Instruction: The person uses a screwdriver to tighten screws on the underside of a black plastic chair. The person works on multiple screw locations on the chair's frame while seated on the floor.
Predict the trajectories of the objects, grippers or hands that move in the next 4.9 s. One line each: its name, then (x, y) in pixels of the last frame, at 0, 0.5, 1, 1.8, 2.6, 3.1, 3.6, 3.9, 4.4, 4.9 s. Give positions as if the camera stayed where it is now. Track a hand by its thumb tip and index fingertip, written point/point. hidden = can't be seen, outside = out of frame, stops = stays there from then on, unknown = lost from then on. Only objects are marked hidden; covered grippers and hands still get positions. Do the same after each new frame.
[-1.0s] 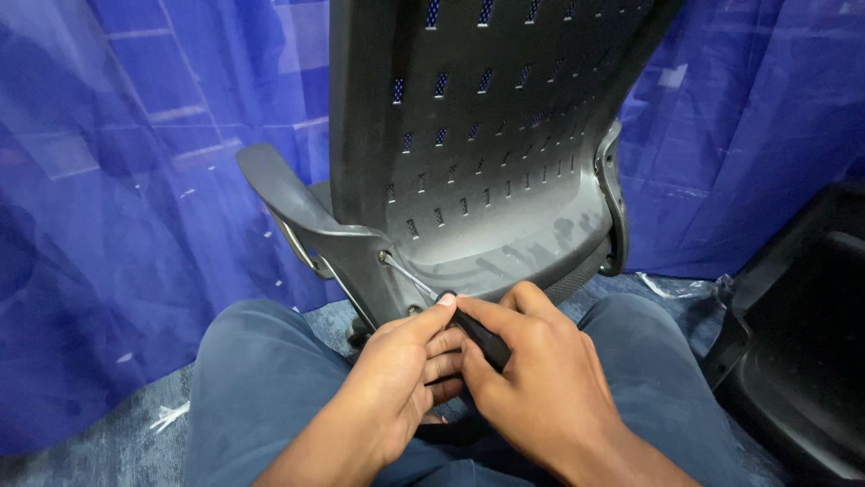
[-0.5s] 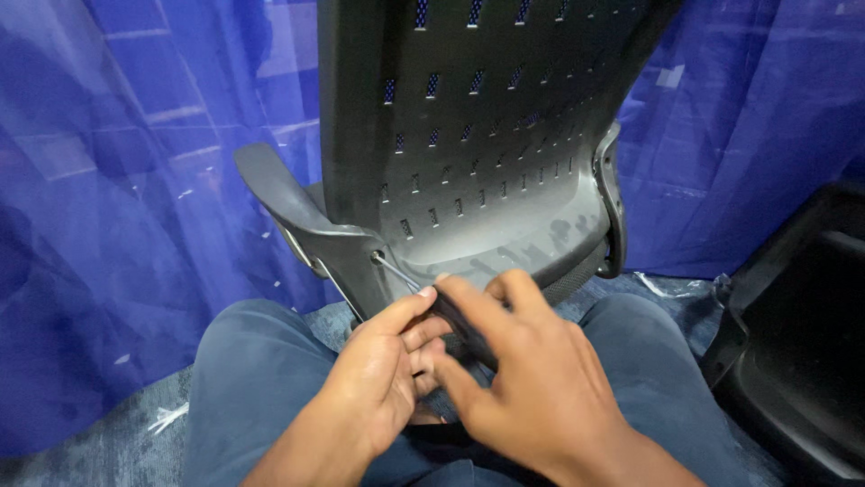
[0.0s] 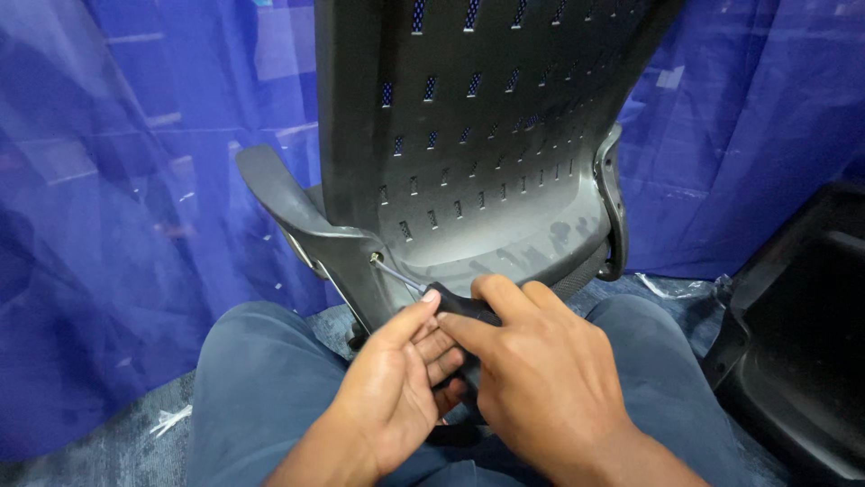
left hand: (427, 296)/(444, 318) (436, 294)/(451, 322) (435, 294)/(450, 323) (419, 291)/(437, 314) (424, 298)/(430, 324) (413, 291)/(436, 310) (414, 292)/(430, 301) (411, 290)/(429, 302) (427, 285)/(425, 311) (413, 276)/(418, 310)
right hand: (478, 360)/(439, 315) (458, 350)/(449, 306) (464, 347)/(451, 297) (456, 338)/(462, 289) (458, 338)/(473, 308) (457, 361)/(452, 308) (447, 350)/(442, 305) (451, 358)/(447, 297) (455, 352)/(452, 293) (447, 330)/(433, 293)

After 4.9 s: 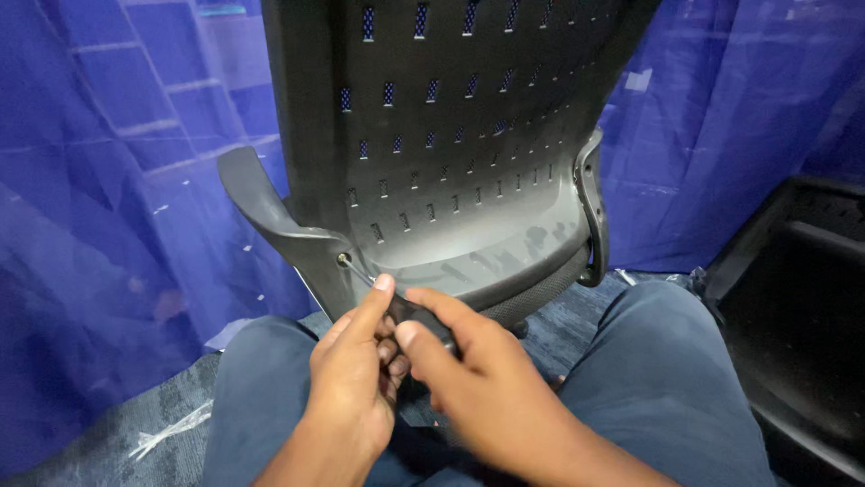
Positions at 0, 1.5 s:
left hand: (377, 282)/(382, 315) (367, 295)/(391, 300)
right hand: (402, 335)/(393, 299) (406, 370)/(396, 298)

